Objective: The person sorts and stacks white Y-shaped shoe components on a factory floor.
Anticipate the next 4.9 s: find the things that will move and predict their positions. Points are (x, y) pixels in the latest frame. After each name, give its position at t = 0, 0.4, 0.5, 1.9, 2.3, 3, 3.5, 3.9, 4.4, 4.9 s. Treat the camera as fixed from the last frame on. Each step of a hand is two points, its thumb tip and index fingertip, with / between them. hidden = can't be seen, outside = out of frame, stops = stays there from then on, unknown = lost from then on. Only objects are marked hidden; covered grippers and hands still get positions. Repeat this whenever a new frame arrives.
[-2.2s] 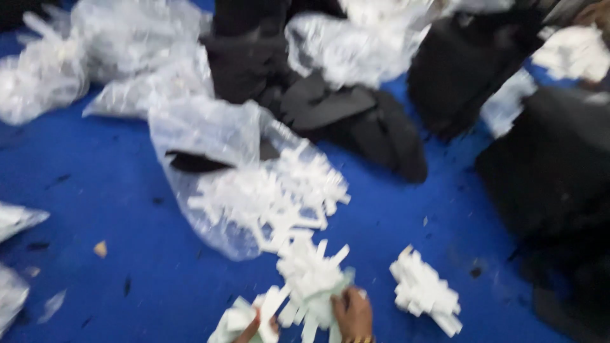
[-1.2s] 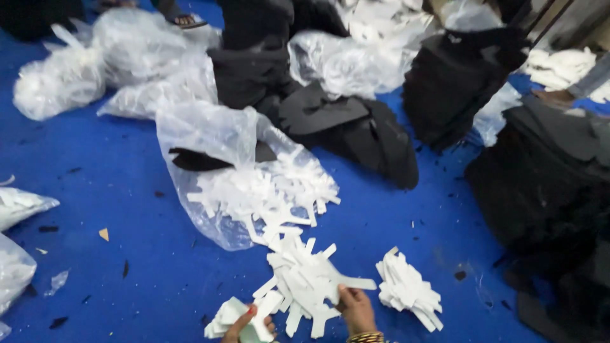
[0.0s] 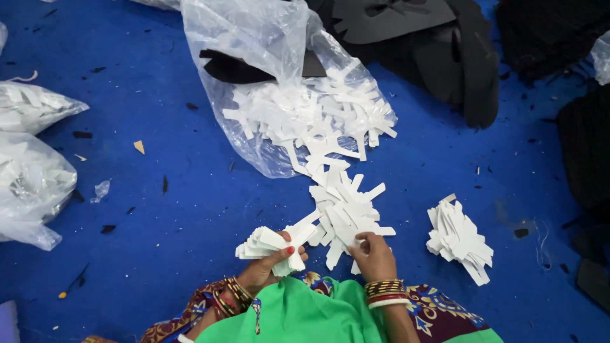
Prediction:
white Y-shaped piece: (364, 229) (364, 232) (368, 247) hidden hidden hidden hidden hidden hidden hidden
white Y-shaped piece: hidden hidden hidden (366, 226) (363, 228) (466, 242) hidden hidden hidden hidden
white Y-shaped piece: hidden hidden hidden hidden hidden hidden (360, 221) (360, 230) (299, 235) hidden
right hand: (348, 247)/(357, 235) (360, 247)/(373, 247) (364, 244)/(372, 245) (335, 235)/(343, 219) (361, 238)/(364, 236) (455, 254)/(472, 255) (358, 236)/(368, 221) (367, 236)/(370, 232) (324, 231)/(329, 223) (363, 218)/(368, 207)

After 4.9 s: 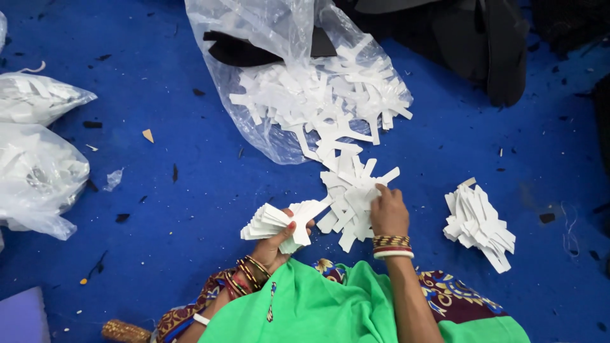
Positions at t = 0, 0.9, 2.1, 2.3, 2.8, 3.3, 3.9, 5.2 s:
white Y-shaped piece: (365, 193) (352, 221) hidden hidden hidden hidden hidden hidden
white Y-shaped piece: hidden hidden (362, 199) (350, 203) (345, 203) (345, 203) (345, 203) hidden
white Y-shaped piece: hidden hidden hidden hidden (390, 223) (370, 220) (459, 202) (472, 218)
right hand: (375, 199)/(380, 187) (363, 229)/(362, 215) (362, 217)/(371, 199) (364, 222)/(371, 210) (399, 218)/(400, 211) (424, 214)/(399, 216) (485, 226)/(487, 218) (369, 211)/(362, 205)

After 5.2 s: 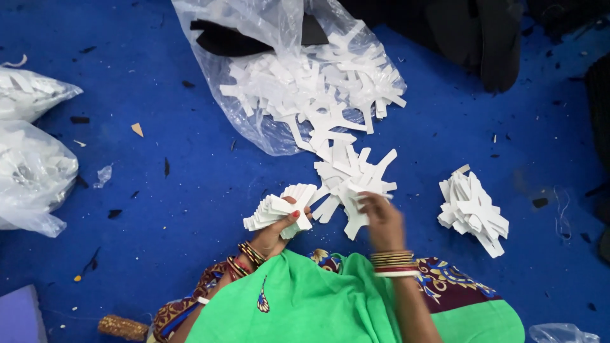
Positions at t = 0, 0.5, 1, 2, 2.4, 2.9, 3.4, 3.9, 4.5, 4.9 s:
white Y-shaped piece: (355, 208) (490, 219) (485, 218) hidden hidden hidden hidden hidden hidden hidden
white Y-shaped piece: (353, 221) (353, 221) (358, 220) (487, 217) hidden hidden hidden hidden hidden hidden
white Y-shaped piece: hidden hidden hidden (360, 185) (375, 194) (303, 205) hidden hidden hidden hidden
white Y-shaped piece: hidden hidden hidden hidden hidden (358, 193) (356, 192) (418, 191) (488, 213) (480, 201)
left hand: (297, 213)/(295, 202) (297, 213)/(294, 202) (297, 214)/(295, 202) (298, 217)/(295, 203) (298, 215)/(296, 204) (295, 215)/(295, 198) (299, 217)/(299, 205) (288, 213)/(289, 199) stops
right hand: (369, 201)/(362, 195) (488, 230)/(499, 221) (371, 230)/(377, 225) (364, 191)/(366, 178) (383, 204)/(393, 189) (310, 219)/(312, 208) (353, 205)/(366, 199) (422, 208)/(432, 198) (416, 204)/(420, 195) (480, 213)/(492, 205)

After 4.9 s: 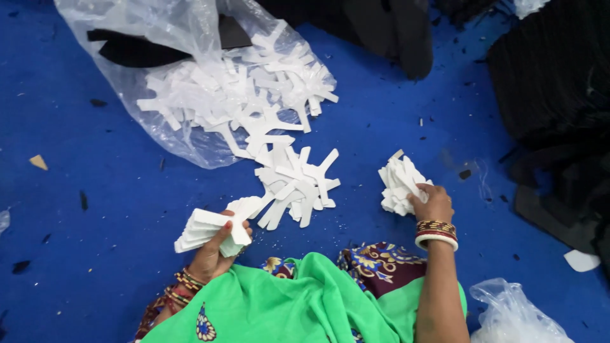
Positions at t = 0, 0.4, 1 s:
white Y-shaped piece: (412, 184) (452, 201) (430, 186)
right hand: (414, 195)/(422, 186) (449, 198)/(452, 203) (430, 195)/(434, 194)

